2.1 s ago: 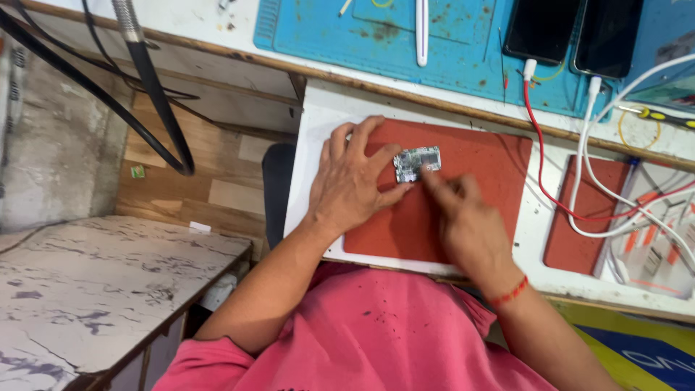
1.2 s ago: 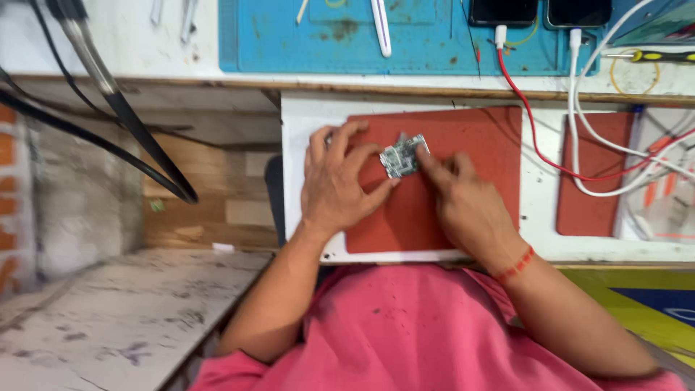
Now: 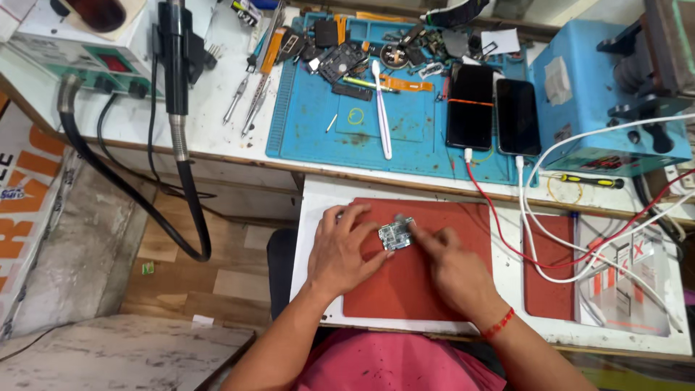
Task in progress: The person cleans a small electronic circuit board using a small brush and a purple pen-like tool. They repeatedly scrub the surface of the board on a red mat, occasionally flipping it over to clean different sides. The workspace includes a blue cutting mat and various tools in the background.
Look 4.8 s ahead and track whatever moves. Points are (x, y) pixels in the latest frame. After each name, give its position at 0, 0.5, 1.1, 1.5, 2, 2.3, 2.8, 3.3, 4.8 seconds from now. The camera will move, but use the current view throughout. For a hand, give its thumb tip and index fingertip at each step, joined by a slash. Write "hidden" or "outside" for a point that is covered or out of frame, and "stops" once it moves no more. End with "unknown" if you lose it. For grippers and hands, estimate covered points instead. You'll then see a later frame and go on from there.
small purple-handled brush: (406, 224) (401, 219) (409, 216) (397, 232) (396, 238) (412, 228) (404, 231) (392, 230) (398, 231)
left hand: (387, 257)/(375, 228) (388, 253)/(378, 225) (392, 249)/(380, 224) (388, 249)/(377, 223) (384, 247)/(370, 219) (386, 247)/(371, 218) (411, 298)/(399, 307) (376, 367)/(382, 389) (389, 248)/(371, 230)
right hand: (435, 258)/(416, 227) (433, 252)/(410, 222) (436, 251)/(412, 221) (430, 254)/(403, 226) (429, 262)/(401, 232) (433, 254)/(408, 224) (424, 250)/(409, 226) (411, 251)/(401, 231) (424, 255)/(401, 227)

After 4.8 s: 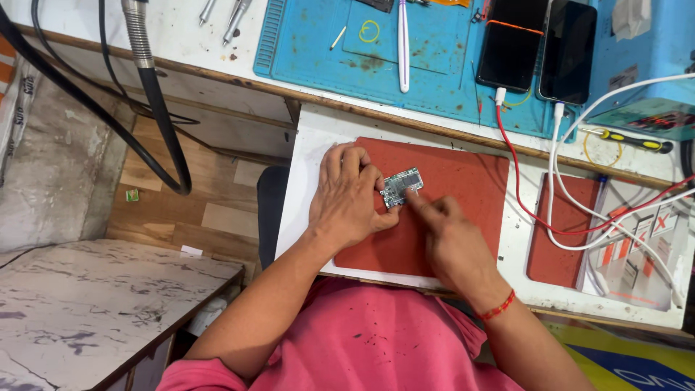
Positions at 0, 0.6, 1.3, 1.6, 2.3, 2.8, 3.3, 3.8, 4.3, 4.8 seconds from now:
small purple-handled brush: (406, 192) (424, 186) (398, 195) (405, 196) (412, 185) (415, 172) (418, 183) (423, 182) (418, 187) (388, 191)
left hand: (392, 211)/(375, 187) (400, 214)/(377, 183) (393, 209)/(377, 182) (392, 217)/(376, 176) (394, 214)/(379, 187) (391, 212)/(377, 177) (392, 210)/(385, 176) (389, 217)/(376, 185) (389, 215)/(376, 188) (374, 215)/(364, 175)
right hand: (432, 224)/(410, 188) (448, 223)/(427, 187) (437, 223)/(409, 190) (435, 224)/(408, 188) (438, 228)/(415, 193) (437, 214)/(414, 180) (448, 227)/(424, 188) (441, 228)/(422, 190) (437, 224)/(418, 191) (419, 231)/(392, 195)

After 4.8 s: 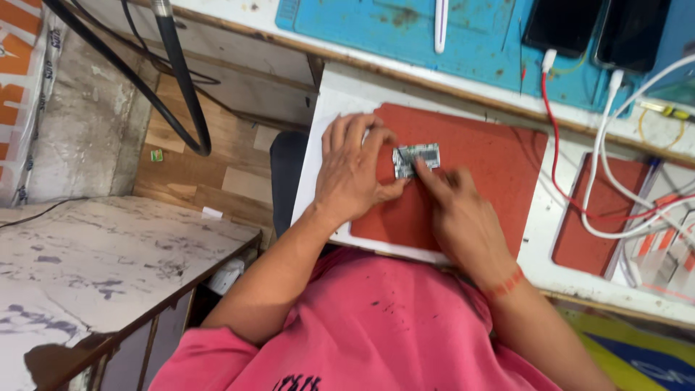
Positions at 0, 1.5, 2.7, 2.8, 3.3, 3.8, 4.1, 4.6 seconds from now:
small purple-handled brush: (414, 161) (444, 150) (421, 169) (442, 150) (439, 151) (435, 152) (429, 151) (440, 149)
left hand: (398, 185)/(390, 142) (409, 187)/(392, 156) stops
right hand: (444, 204)/(418, 165) (460, 195)/(443, 157) (452, 202)/(431, 163) (459, 200)/(442, 157) (461, 198)/(442, 159) (459, 198)/(438, 161) (457, 193)/(438, 155) (456, 192)/(439, 157)

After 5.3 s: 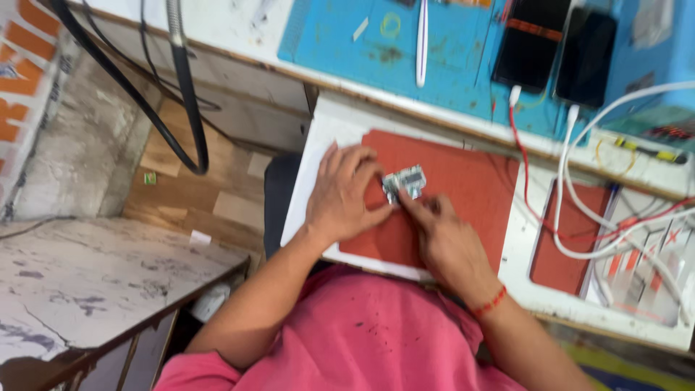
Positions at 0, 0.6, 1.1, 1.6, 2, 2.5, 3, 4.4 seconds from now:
small purple-handled brush: (397, 191) (430, 188) (431, 183) (419, 186) (415, 174) (412, 183) (405, 200) (402, 188)
left hand: (390, 208)/(378, 171) (397, 207)/(380, 180) (397, 204)/(377, 179) (400, 212)/(384, 186) (394, 208)/(376, 178) (388, 200)/(372, 172) (388, 204)/(370, 170) (388, 207)/(370, 180)
right hand: (426, 223)/(403, 189) (438, 218)/(434, 194) (438, 217)/(436, 188) (445, 217)/(429, 192) (440, 211)/(418, 181) (436, 217)/(413, 181) (439, 233)/(406, 196) (434, 215)/(409, 180)

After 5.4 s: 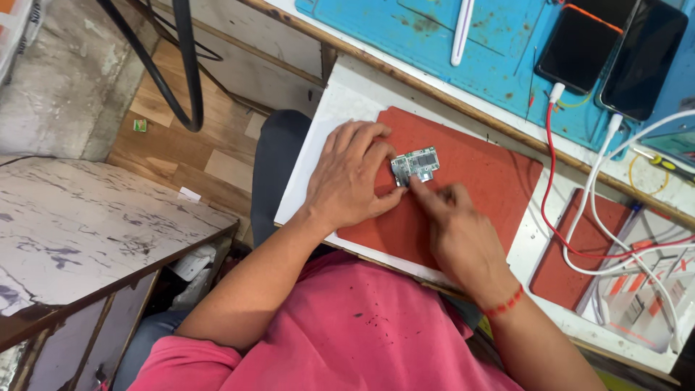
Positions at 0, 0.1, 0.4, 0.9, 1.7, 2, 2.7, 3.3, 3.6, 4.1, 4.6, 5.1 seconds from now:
small purple-handled brush: (409, 178) (417, 161) (431, 157) (439, 158) (418, 174) (413, 190) (417, 182) (412, 173) (411, 172) (412, 180) (407, 176) (416, 170)
right hand: (442, 212)/(418, 177) (444, 203)/(422, 169) (455, 202)/(435, 167) (454, 204)/(434, 167) (452, 208)/(431, 169) (451, 221)/(422, 183) (448, 227)/(426, 180) (434, 209)/(428, 164) (432, 210)/(423, 169) (433, 214)/(421, 176) (441, 209)/(420, 171) (446, 203)/(427, 165)

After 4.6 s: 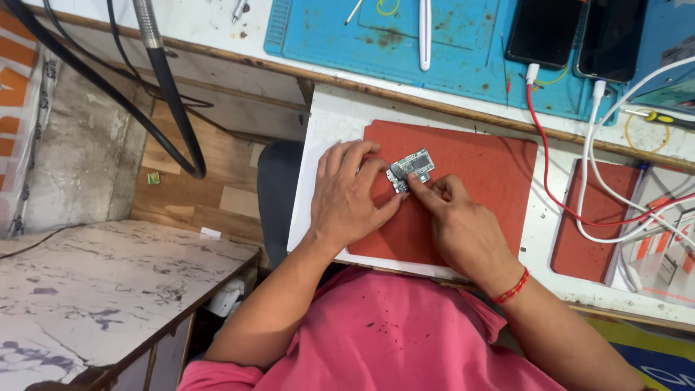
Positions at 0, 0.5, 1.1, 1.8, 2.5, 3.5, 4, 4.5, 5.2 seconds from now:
small purple-handled brush: (405, 177) (412, 169) (430, 163) (430, 154) (420, 149) (413, 177) (406, 179) (409, 170) (402, 181)
right hand: (444, 202)/(416, 169) (447, 196)/(422, 163) (458, 201)/(433, 168) (454, 196)/(432, 162) (444, 190)/(421, 155) (451, 210)/(418, 171) (446, 216)/(414, 183) (434, 204)/(409, 172) (431, 208)/(410, 178)

